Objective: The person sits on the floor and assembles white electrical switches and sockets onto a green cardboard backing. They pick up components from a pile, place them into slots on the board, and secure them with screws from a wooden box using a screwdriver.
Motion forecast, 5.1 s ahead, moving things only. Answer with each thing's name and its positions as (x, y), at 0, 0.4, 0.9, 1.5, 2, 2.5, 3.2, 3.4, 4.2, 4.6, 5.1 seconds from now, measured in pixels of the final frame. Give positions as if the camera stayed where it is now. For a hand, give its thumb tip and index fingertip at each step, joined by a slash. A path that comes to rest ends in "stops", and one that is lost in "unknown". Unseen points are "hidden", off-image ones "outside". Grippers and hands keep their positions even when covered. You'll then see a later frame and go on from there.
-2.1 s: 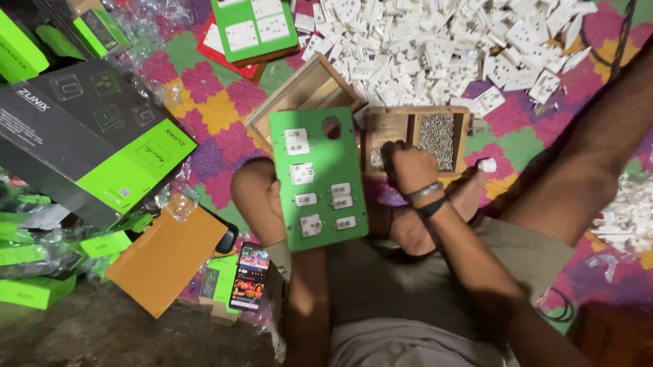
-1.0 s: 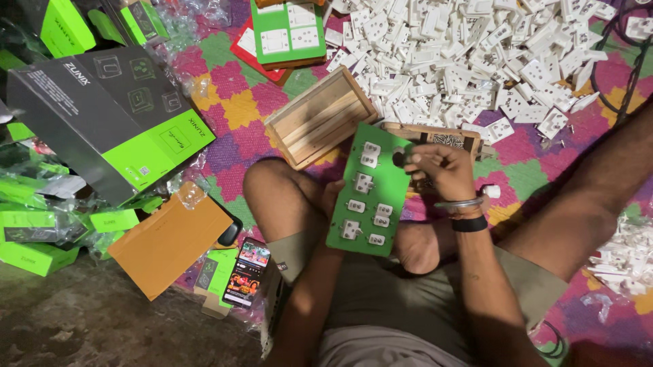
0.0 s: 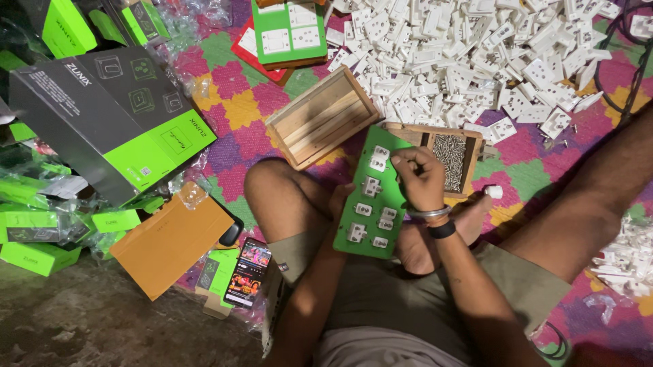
green switchboard panel with white switches and sockets: (374, 193) (376, 193) (371, 194) (369, 191) (344, 181) (351, 181) (371, 186) (372, 187) (366, 185) (365, 182) (360, 177)
left hand: (351, 184)/(375, 183) (354, 184)/(375, 185) (346, 182)/(368, 183) (344, 182)/(369, 179) (307, 178)/(330, 164) (319, 177)/(342, 165) (345, 182)/(369, 180) (347, 185)/(372, 181) (338, 179)/(363, 172) (330, 180)/(354, 173) (325, 168)/(348, 157)
right hand: (394, 159)/(395, 155) (397, 154)/(405, 163) (403, 171)/(397, 161) (401, 171)/(393, 165) (398, 169)/(405, 172) (397, 173)/(396, 170) (386, 161)/(384, 165) (384, 161)/(383, 165) (389, 174)/(379, 168) (407, 161)/(406, 159) (402, 164)/(401, 163)

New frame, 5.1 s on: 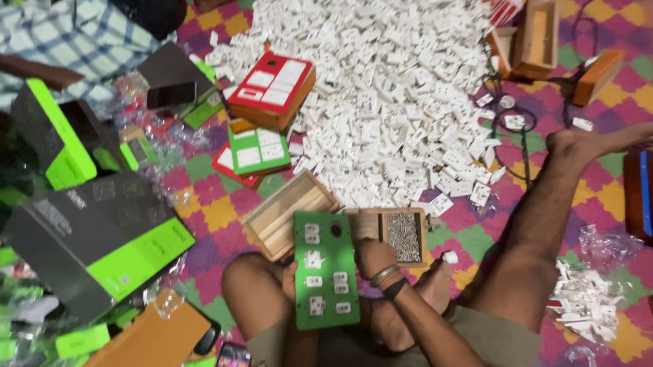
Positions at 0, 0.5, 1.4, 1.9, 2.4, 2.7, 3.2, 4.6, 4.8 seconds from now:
green switchboard panel with white switches and sockets: (325, 269) (325, 274) (341, 277) (342, 277) (341, 276) (342, 279) (343, 278) (344, 281) (346, 285)
left hand: (294, 264)/(313, 252) (301, 274)/(321, 269) (325, 275)/(342, 273) (328, 263)/(345, 267) (329, 268)/(344, 272) (327, 271)/(342, 273) (328, 272)/(347, 271) (332, 275)/(350, 275) (335, 275)/(352, 278)
right hand: (361, 253)/(360, 253) (361, 243)/(361, 241) (346, 238)/(346, 236) (345, 236)/(346, 233) (343, 236)/(347, 233) (344, 242)/(345, 236) (343, 237)/(347, 233) (349, 235)/(354, 235) (347, 240)/(352, 240)

